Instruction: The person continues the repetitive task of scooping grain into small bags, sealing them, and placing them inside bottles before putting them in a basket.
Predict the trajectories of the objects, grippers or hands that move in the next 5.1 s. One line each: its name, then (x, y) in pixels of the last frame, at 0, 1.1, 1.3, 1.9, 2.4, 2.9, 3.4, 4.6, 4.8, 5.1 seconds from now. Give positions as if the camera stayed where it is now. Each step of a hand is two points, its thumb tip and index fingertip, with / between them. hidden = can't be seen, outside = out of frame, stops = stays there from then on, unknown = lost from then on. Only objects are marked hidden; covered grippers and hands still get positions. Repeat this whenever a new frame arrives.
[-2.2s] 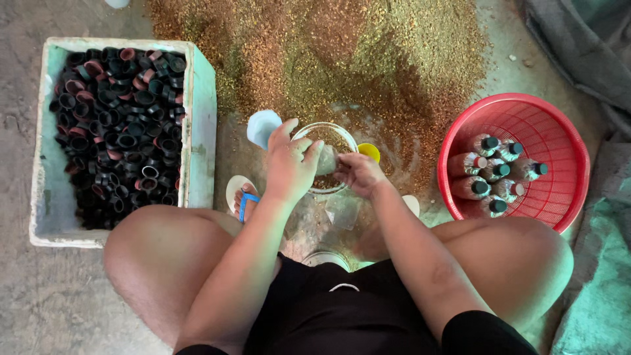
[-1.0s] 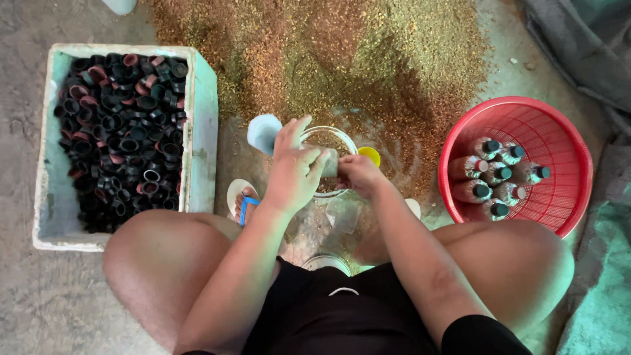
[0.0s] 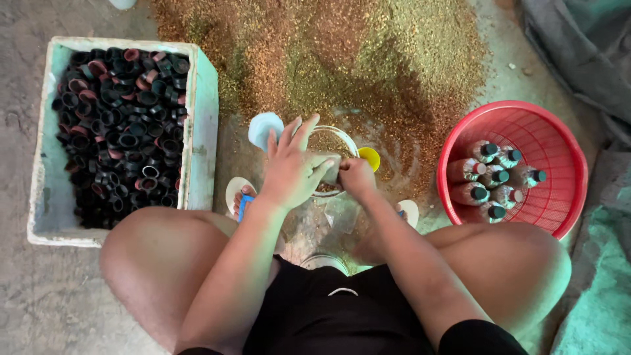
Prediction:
left hand: (330, 164)/(326, 164) (318, 166)/(318, 169) (333, 166)/(338, 163) (325, 165)/(321, 170) (314, 181)/(315, 163) (313, 179)/(307, 154) (324, 175)/(323, 159) (327, 148)/(321, 159) (317, 143)/(310, 156) (322, 147)/(313, 159)
right hand: (341, 170)/(338, 169) (322, 187)/(323, 147) (326, 169)/(327, 157) (326, 179)/(328, 139) (318, 150)/(332, 155) (326, 159)/(338, 161) (332, 160)/(335, 139) (346, 152)/(350, 155) (350, 155)/(350, 156) (340, 156)/(333, 147)

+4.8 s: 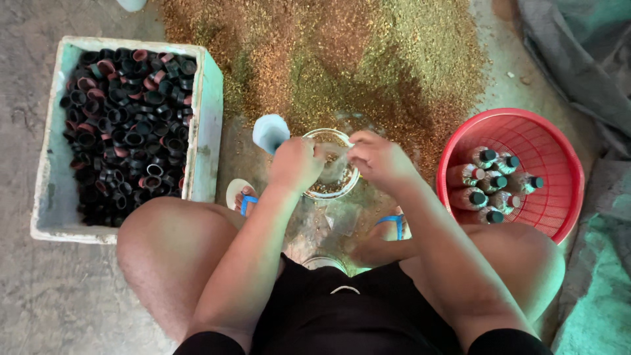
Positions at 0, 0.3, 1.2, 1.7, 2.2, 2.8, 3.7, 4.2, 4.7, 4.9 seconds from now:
small clear plastic bag of grain: (333, 163) (332, 159) (336, 165) (332, 158) (328, 145) (326, 129) (340, 157) (336, 163) (333, 164) (333, 155)
yellow plastic cup: hidden hidden hidden (368, 165) (365, 138) (328, 92) (359, 134) (360, 117) (353, 117) (349, 123)
left hand: (319, 146)/(312, 158) (324, 150)/(315, 162) (326, 151)/(324, 155) (315, 144)/(313, 150) (321, 137)/(319, 139) (337, 136)/(325, 128) (339, 151)/(340, 143) (330, 144)/(334, 142) (322, 147)/(328, 144) (321, 151)/(326, 149)
right hand: (352, 158)/(351, 159) (341, 160)/(335, 150) (349, 174)/(334, 158) (359, 185)/(375, 163) (353, 147)/(369, 136) (324, 104)/(336, 79) (364, 151)/(346, 121) (356, 127)/(327, 131) (355, 127)/(321, 132) (360, 143)/(342, 108)

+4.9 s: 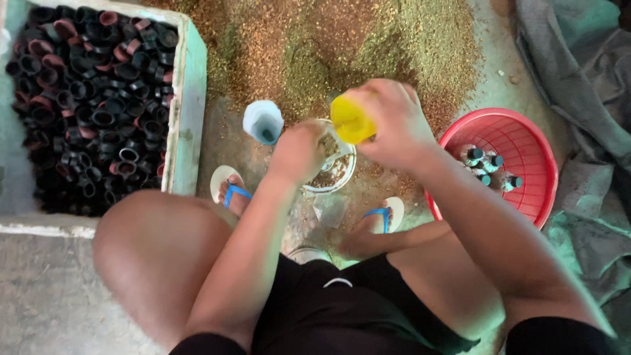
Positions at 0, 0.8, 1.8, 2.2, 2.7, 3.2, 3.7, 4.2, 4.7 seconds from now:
small clear plastic bag of grain: (332, 148) (330, 118) (337, 147) (336, 160) (335, 147) stops
yellow plastic cup: (355, 117) (341, 134) (378, 112) (370, 114) (362, 128) (366, 142) (372, 149) stops
left hand: (320, 143)/(325, 141) (318, 126)/(325, 110) (332, 147)/(335, 142) (332, 139)/(334, 138) (324, 149)/(332, 137) (316, 152)/(331, 133) (324, 158)/(332, 151) (313, 152)/(305, 131) (323, 152)/(326, 134)
right hand: (364, 139)/(347, 100) (330, 143)/(342, 137) (378, 128)/(364, 104) (357, 124)/(336, 133) (369, 144)/(363, 107) (354, 151)/(378, 137) (344, 151)/(344, 152) (345, 148)/(349, 151) (321, 161)/(325, 128)

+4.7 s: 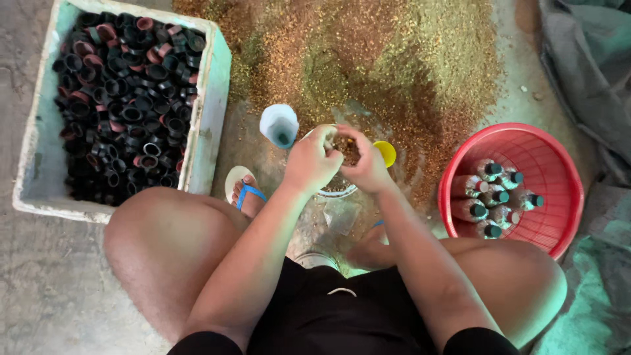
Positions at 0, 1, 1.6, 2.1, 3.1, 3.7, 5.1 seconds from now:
small clear plastic bag of grain: (345, 151) (339, 154) (332, 161) (338, 152) (340, 152) (335, 163) (340, 157)
left hand: (335, 153)/(339, 136) (329, 157)/(338, 147) (309, 154)/(305, 142) (341, 173)/(338, 139) (325, 160)/(339, 147) (334, 160)/(339, 158) (329, 164)/(334, 146)
right hand: (332, 161)/(338, 130) (324, 150)/(331, 138) (338, 133)/(347, 143) (319, 169)/(342, 125) (323, 159)/(337, 136) (327, 143)/(345, 157) (324, 156)/(332, 143)

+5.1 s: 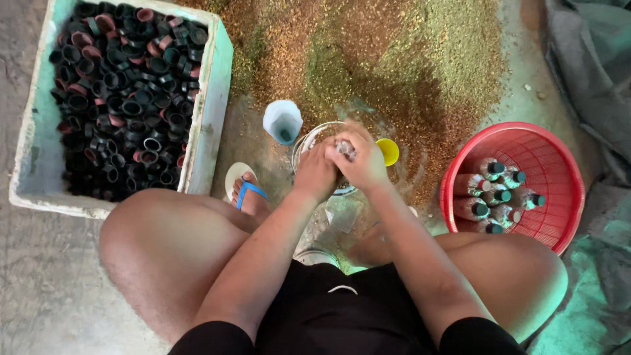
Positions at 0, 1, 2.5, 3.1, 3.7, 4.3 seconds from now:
small clear plastic bag of grain: (344, 152) (331, 154) (337, 163) (335, 165) (332, 161) (343, 154)
left hand: (333, 159)/(338, 141) (329, 156)/(330, 127) (347, 172)/(343, 132) (329, 185)/(330, 146) (335, 175)/(334, 140) (349, 172)/(342, 142)
right hand: (328, 151)/(336, 138) (337, 136)/(340, 144) (332, 145)/(334, 147) (342, 141)/(339, 147) (332, 141)/(340, 153) (325, 149)/(337, 132)

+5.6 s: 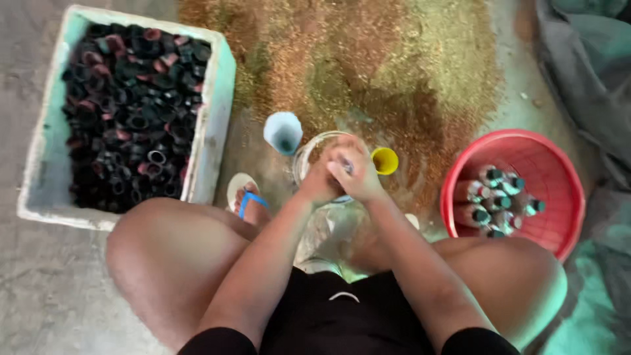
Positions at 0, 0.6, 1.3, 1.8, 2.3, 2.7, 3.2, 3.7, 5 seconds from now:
small clear plastic bag of grain: (344, 166) (358, 166) (358, 169) (344, 172) (341, 162) (340, 172) (339, 165) (339, 160) (317, 142)
left hand: (354, 163)/(339, 139) (357, 178)/(354, 151) (362, 175)/(356, 150) (350, 194)/(329, 142) (343, 193)/(324, 140) (355, 177)/(350, 156) (342, 184)/(333, 151) (333, 185)/(315, 136) (327, 168)/(312, 112)
right hand: (329, 162)/(334, 154) (348, 175)/(349, 157) (342, 186)/(362, 142) (339, 153)/(336, 160) (346, 146)/(346, 162) (336, 153)/(332, 154) (332, 148)/(330, 142) (343, 134)/(340, 123) (318, 156)/(314, 123)

